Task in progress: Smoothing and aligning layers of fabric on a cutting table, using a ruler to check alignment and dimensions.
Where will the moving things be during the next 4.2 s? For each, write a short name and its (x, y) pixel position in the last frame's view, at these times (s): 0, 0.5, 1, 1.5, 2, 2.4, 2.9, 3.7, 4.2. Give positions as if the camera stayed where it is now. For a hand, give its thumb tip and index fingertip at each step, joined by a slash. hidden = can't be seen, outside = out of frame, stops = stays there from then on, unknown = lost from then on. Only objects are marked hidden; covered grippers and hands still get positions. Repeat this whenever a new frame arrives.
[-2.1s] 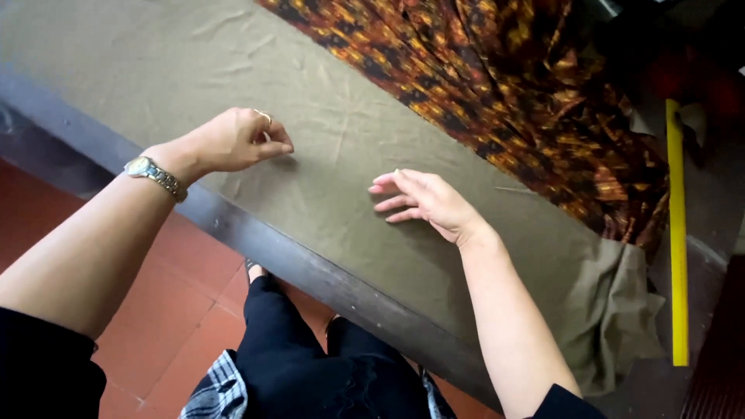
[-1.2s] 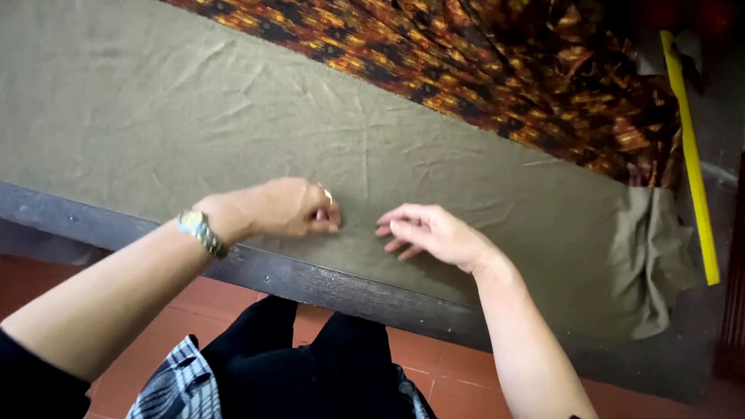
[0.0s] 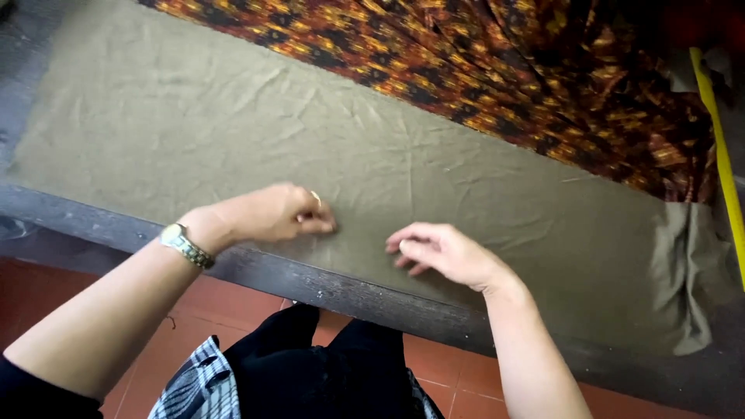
orange patterned fabric with olive reverse: (402, 111) (397, 107) (394, 104) (388, 98) (394, 93) (398, 98) (396, 94) (378, 92) (379, 97)
left hand: (336, 230)/(329, 231) (319, 196)/(309, 199) (296, 222)/(295, 223) (268, 197)/(264, 202) (235, 213)/(232, 217) (209, 207)/(196, 210) (205, 204)/(198, 212) (202, 225)/(194, 222) (125, 142)/(121, 147)
right hand: (400, 246)/(387, 241) (374, 204)/(363, 199) (331, 234)/(324, 231) (317, 218)/(310, 214) (296, 224)/(290, 222) (283, 220)/(278, 218) (278, 227)/(272, 222) (280, 218)/(273, 220) (293, 159)/(289, 163)

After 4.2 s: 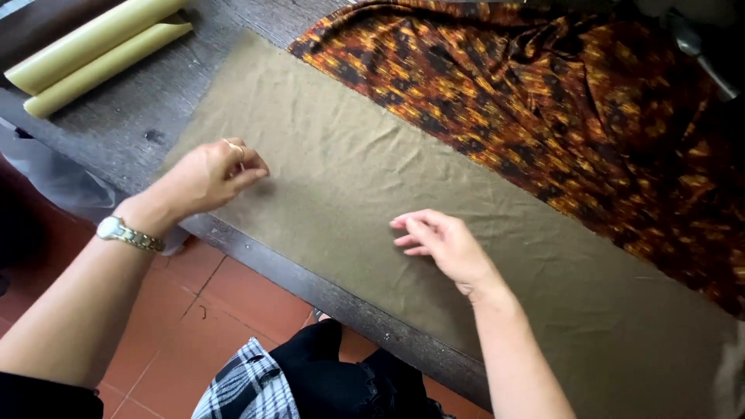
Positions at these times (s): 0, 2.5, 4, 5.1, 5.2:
orange patterned fabric with olive reverse: (495, 180) (470, 178) (506, 197) (476, 191) (483, 187)
right hand: (407, 220)/(396, 218) (648, 380)/(677, 379) (678, 311)/(696, 312) (671, 311)/(690, 315) (670, 313)/(688, 316)

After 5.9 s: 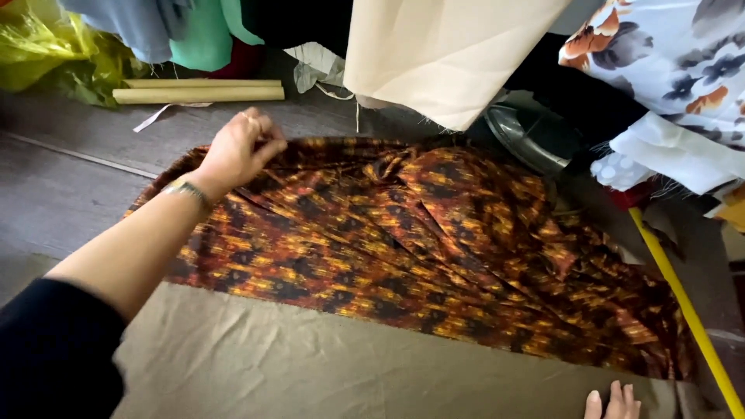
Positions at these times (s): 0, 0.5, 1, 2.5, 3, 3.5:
orange patterned fabric with olive reverse: (402, 328) (388, 329) (388, 327) (362, 318) (356, 322) (366, 323)
left hand: (284, 149)/(276, 150) (287, 190)/(286, 195) (312, 224)/(311, 207) (239, 110)/(234, 109) (206, 94)/(201, 94) (206, 92)/(197, 89)
right hand: (597, 388)/(615, 386) (596, 394)/(615, 387) (597, 393)/(617, 386) (556, 328)/(569, 314) (446, 221)/(438, 219) (466, 210)/(461, 215)

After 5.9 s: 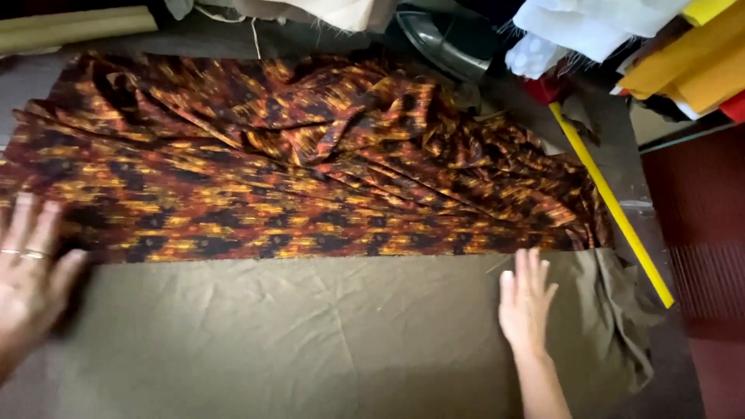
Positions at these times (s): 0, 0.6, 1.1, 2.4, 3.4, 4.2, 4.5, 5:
orange patterned fabric with olive reverse: (303, 256) (303, 256) (303, 256) (429, 289) (459, 289) (460, 306) stops
left hand: (81, 256)/(54, 207) (263, 339)/(264, 280) unknown
right hand: (509, 275)/(522, 251) (338, 324)/(353, 280) (478, 296)/(494, 268) (633, 376)/(626, 355) (674, 370)/(662, 361) outside outside outside

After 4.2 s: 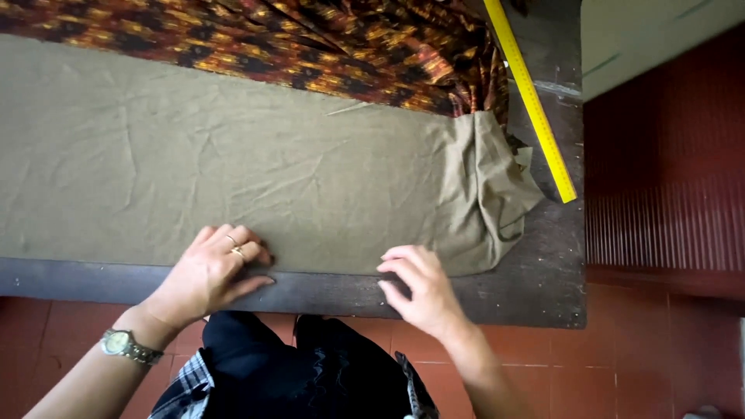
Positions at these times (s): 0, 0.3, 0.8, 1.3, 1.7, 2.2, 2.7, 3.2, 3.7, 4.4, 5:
orange patterned fabric with olive reverse: (244, 105) (246, 107) (242, 106) (239, 107) (240, 107) (237, 109) (238, 109) (239, 109) (204, 88) stops
left hand: (269, 279)/(263, 263) (273, 268)/(260, 260) (273, 266)/(259, 262) (273, 268)/(258, 261) (273, 269)/(255, 262) (273, 266)/(256, 262) (274, 273)/(255, 265) (274, 281)/(257, 265) (251, 236)/(245, 222) (132, 168)/(90, 129) (237, 216)/(210, 170)
right hand: (385, 279)/(383, 270) (374, 274)/(376, 271) (371, 272)/(375, 271) (371, 273)/(374, 272) (370, 272)/(374, 272) (371, 272)/(374, 271) (370, 272)/(374, 273) (369, 272)/(374, 273) (382, 252)/(380, 253) (367, 212)/(380, 173) (345, 232)/(352, 192)

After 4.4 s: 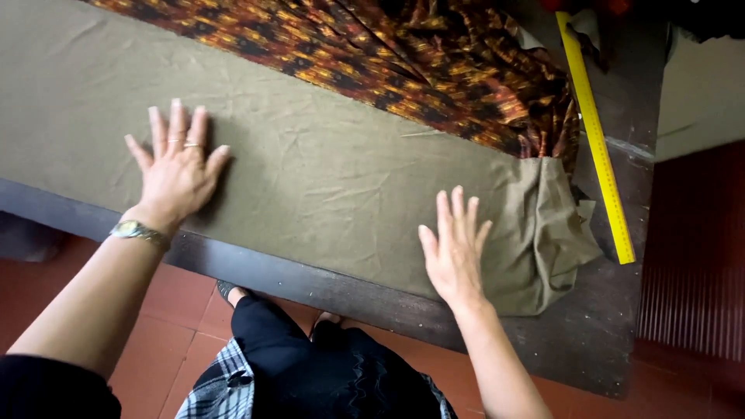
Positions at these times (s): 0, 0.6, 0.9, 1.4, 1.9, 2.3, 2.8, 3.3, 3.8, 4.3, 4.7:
left hand: (228, 150)/(202, 111) (306, 209)/(292, 163) (376, 280)/(380, 230) (239, 150)/(208, 115) (213, 162)/(175, 125) (291, 289)/(309, 225) (245, 286)/(264, 220) (245, 277)/(255, 219) (221, 263)/(228, 195) (88, 266)/(103, 174) (94, 254)/(108, 177)
right hand: (424, 229)/(443, 195) (399, 244)/(412, 208) (404, 244)/(417, 209) (427, 241)/(445, 206) (460, 237)/(479, 205) (469, 313)/(486, 261) (472, 338)/(483, 275) (470, 325)/(486, 277) (458, 331)/(479, 273) (441, 356)/(452, 279) (438, 358)/(451, 279)

